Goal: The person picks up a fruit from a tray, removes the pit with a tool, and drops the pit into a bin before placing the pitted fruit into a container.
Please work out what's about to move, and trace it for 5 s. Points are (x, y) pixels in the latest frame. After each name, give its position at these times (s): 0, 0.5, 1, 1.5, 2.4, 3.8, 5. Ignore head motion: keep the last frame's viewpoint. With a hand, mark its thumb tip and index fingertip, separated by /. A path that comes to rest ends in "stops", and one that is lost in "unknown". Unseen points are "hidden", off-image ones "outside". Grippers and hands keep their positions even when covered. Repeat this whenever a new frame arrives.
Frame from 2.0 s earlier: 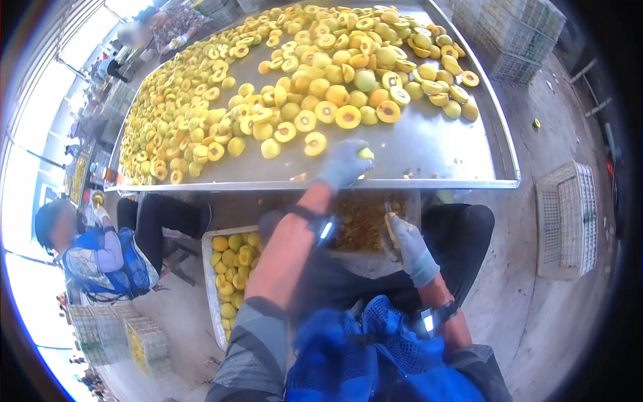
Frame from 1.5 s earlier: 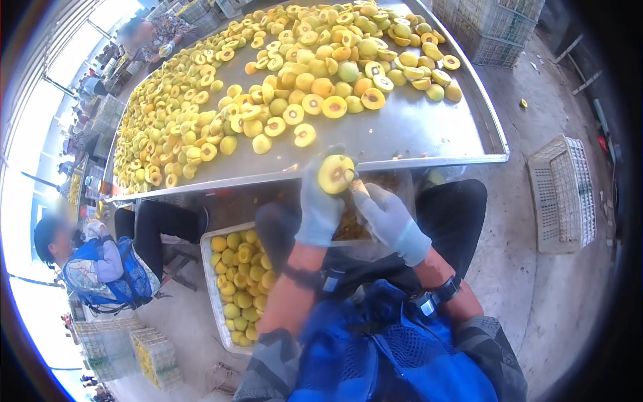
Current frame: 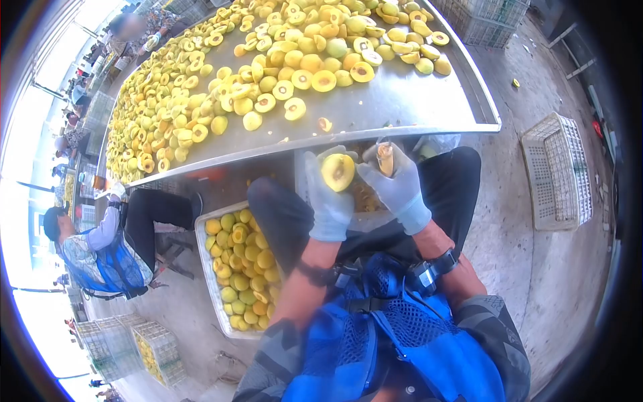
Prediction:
wooden-handled pitting tool: (385, 157) (375, 158) (343, 182) (340, 183) (342, 182) (352, 189) (350, 199)
yellow peach half: (338, 172) (330, 171) (328, 171) (330, 171) (332, 170) (342, 167) (319, 196)
left hand: (317, 157)/(342, 153) (324, 157)/(332, 150) (298, 156)/(329, 147) (304, 156)/(329, 149) (302, 154)/(332, 155) (313, 148)/(339, 159) (307, 167)/(330, 182)
right hand: (363, 169)/(366, 158) (366, 166)/(366, 164) (343, 193)/(350, 191) (338, 194)/(342, 189) (337, 188)/(339, 180) (351, 181)/(349, 208) (349, 182)/(356, 215)

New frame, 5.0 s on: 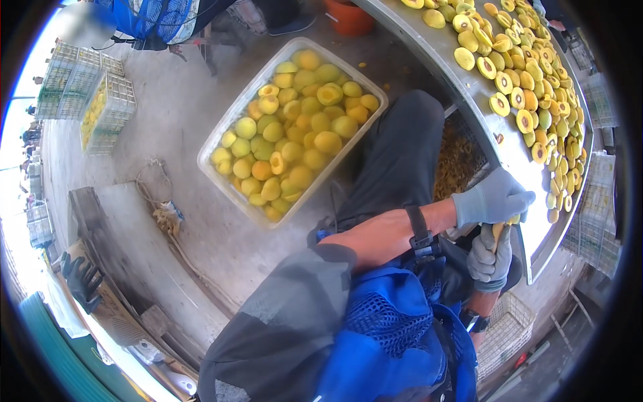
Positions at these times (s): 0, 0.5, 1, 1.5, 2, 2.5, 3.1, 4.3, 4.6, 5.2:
wooden-handled pitting tool: (498, 229) (488, 220) (512, 200) (502, 214) (486, 200) (479, 205) (500, 205) (524, 226) (523, 224) (516, 209)
yellow peach half: (512, 216) (503, 203) (508, 168) (364, 69) (267, 106) (268, 104) hidden hidden hidden hidden
yellow peach half: (499, 104) (499, 104) (499, 104) (499, 104) (499, 104) (499, 104) (499, 104) (527, 196) (523, 201) (521, 196)
left hand: (531, 196)/(517, 214) (512, 168)/(511, 201) (513, 173)/(516, 159) (368, 54)/(369, 45) (279, 115)/(267, 107) (279, 127)/(276, 116) (417, 83)/(416, 71) (529, 192)/(534, 182) (532, 190)/(531, 185) (527, 169)/(534, 183)
right hand: (509, 221)/(490, 243) (503, 216)/(485, 239) (516, 202)/(498, 199) (510, 206)/(496, 205) (492, 190)/(479, 194) (484, 193)/(472, 197) (499, 202)/(487, 204) (521, 229)/(514, 227) (520, 229)/(517, 232) (515, 213)/(506, 209)

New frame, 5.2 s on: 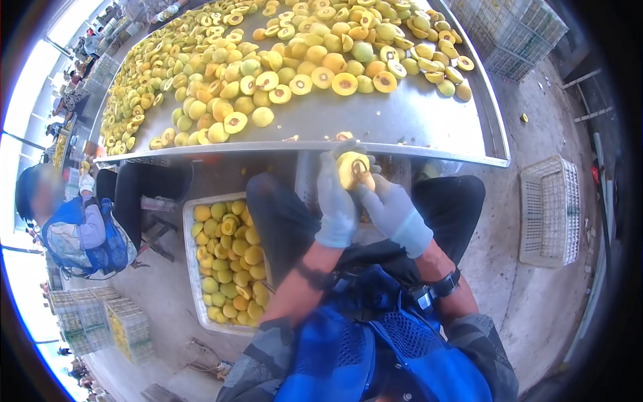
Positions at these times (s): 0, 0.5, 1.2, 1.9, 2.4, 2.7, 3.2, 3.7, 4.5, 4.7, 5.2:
wooden-handled pitting tool: (366, 180) (359, 186) (368, 200) (380, 194) (356, 201) (354, 201) (345, 205) (370, 204) (351, 190) (345, 189) (343, 181)
yellow peach half: (353, 170) (349, 172) (366, 180) (240, 182) (195, 253) (196, 252) (200, 248) hidden hidden hidden hidden
yellow peach half: (262, 117) (262, 117) (262, 117) (262, 117) (262, 117) (262, 117) (262, 117) (262, 117) (306, 170) (318, 169) (331, 170)
left hand: (322, 154)/(355, 143) (324, 152)/(354, 150) (360, 155)/(368, 166) (229, 177)/(229, 167) (190, 250)/(185, 249) (196, 254)/(192, 253) (200, 249)/(198, 250) (243, 130)/(240, 124) (311, 159)/(312, 148) (307, 157)/(325, 147) (298, 155)/(331, 153)
right hand: (360, 190)/(363, 188) (352, 193)/(356, 201) (365, 198)/(368, 227) (389, 182)/(379, 210) (356, 182)/(356, 207) (353, 184)/(352, 208) (341, 189)/(342, 212) (367, 188)/(364, 210) (352, 191)/(351, 204) (346, 192)/(347, 203) (343, 183)/(340, 190)

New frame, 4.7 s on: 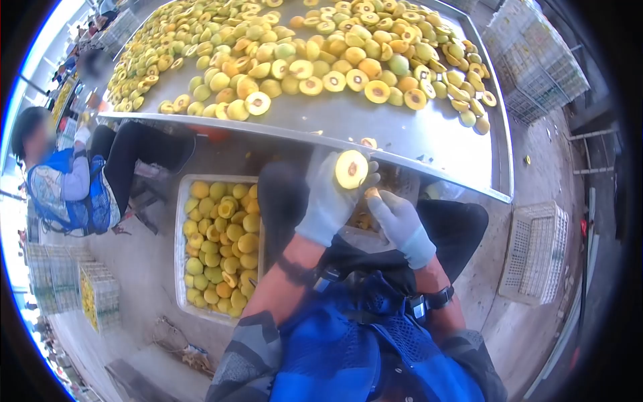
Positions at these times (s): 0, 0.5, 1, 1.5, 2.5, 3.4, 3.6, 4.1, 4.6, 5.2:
wooden-handled pitting tool: (372, 194) (371, 186) (374, 207) (397, 206) (365, 199) (396, 211) (400, 212) (368, 199) (372, 188) (382, 200)
yellow peach half: (351, 169) (361, 173) (373, 183) (291, 158) (195, 214) hidden hidden hidden hidden hidden
yellow peach half: (257, 103) (257, 103) (257, 103) (257, 103) (257, 103) (267, 98) (282, 89) (343, 166) (360, 177) (379, 178)
left hand: (344, 154)/(360, 149) (333, 151)/(364, 156) (356, 155)/(381, 167) (276, 151)/(288, 142) (205, 221)/(200, 211) (256, 98)/(253, 96) (284, 98)/(278, 92) (337, 161)/(346, 144) (344, 164)/(361, 160) (362, 167)/(375, 167)
right hand: (373, 197)/(369, 208) (373, 188)/(363, 194) (377, 199)/(370, 227) (407, 193)/(393, 218) (371, 184)/(360, 206) (401, 196)/(389, 213) (405, 196)/(394, 212) (371, 193)/(361, 210) (372, 191)/(361, 203) (380, 198)/(367, 217)

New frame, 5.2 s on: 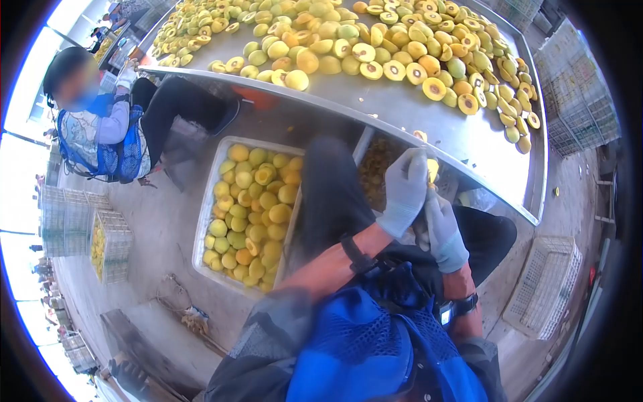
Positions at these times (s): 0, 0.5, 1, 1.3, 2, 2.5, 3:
wooden-handled pitting tool: (432, 191) (431, 209) (443, 202) (462, 199) (440, 187) (442, 192) (439, 194)
yellow peach half: (431, 170) (445, 185) (438, 171) (340, 124) (215, 229) (215, 226) hidden
left hand: (419, 155)/(430, 158) (444, 162)/(448, 174) (428, 145)/(444, 153) (340, 133)/(335, 114) (228, 230)/(219, 226) (241, 235)/(231, 224) (242, 223)/(234, 214)
right hand: (430, 189)/(414, 205) (443, 194)/(425, 222) (455, 196)/(442, 226) (471, 191)/(457, 214) (449, 177)/(434, 194) stops

